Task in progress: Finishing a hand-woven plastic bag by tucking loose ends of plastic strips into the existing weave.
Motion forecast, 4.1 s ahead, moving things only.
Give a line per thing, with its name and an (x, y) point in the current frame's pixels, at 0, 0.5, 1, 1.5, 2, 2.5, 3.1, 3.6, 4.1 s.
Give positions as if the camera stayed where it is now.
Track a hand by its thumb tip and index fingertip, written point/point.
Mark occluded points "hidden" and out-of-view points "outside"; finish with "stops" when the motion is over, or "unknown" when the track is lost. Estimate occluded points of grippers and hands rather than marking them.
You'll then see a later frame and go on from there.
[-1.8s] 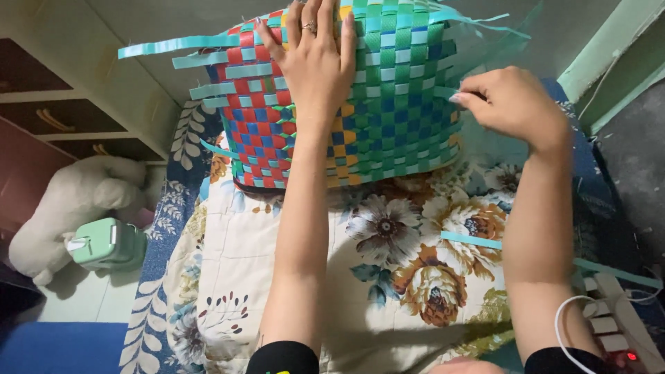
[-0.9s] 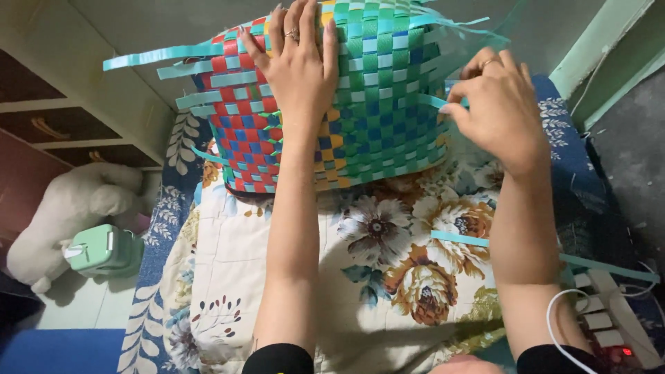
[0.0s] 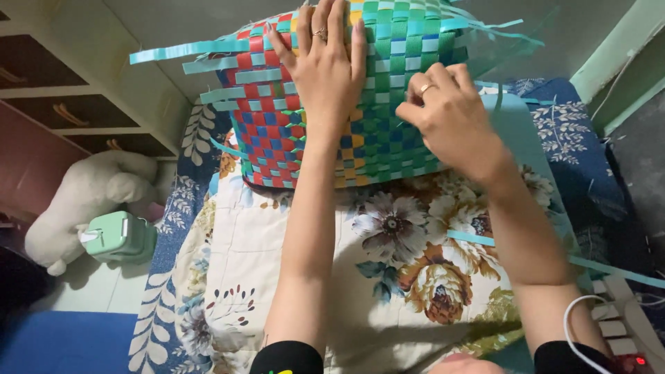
multicolored woven plastic bag: (345, 93) (346, 91) (346, 94) (345, 95) (346, 94) (346, 94) (344, 98) (340, 107) (341, 107)
turquoise plastic strip: (407, 106) (402, 126) (392, 117) (440, 113) (432, 116) (430, 115) hidden hidden hidden
left hand: (362, 26)/outside (361, 27)/outside (362, 31)/(339, 1) (363, 30)/(341, 1) (365, 30)/outside (362, 33)/outside (363, 40)/(339, 6) (364, 68)/(337, 30) (362, 65)/(337, 27)
right hand: (410, 111)/(406, 114) (345, 188)/(335, 185) (414, 129)/(416, 136) (454, 120)/(463, 129) (446, 120)/(455, 127) (431, 120)/(442, 115) (403, 123)/(391, 106) (386, 150)/(383, 144) (385, 164)/(388, 163)

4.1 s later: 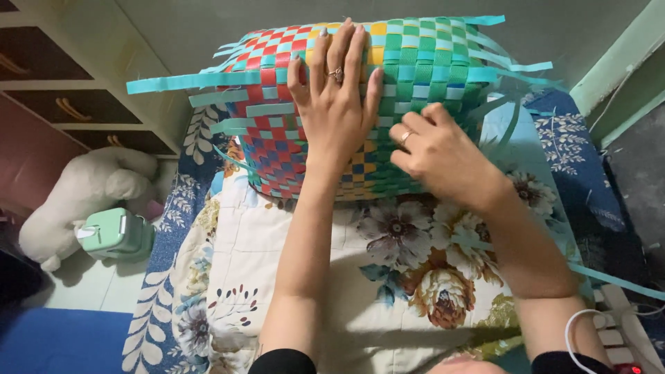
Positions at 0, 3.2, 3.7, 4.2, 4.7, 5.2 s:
multicolored woven plastic bag: (355, 106) (370, 158) stops
lap table draped in floral cloth: (387, 258) (387, 258) (387, 115) (382, 114) (384, 129) (387, 179)
left hand: (380, 65)/(358, 26) (247, 209)/(236, 214) (243, 209)/(235, 212) (243, 206)/(232, 201) (234, 223)/(229, 215) (232, 191)/(224, 182)

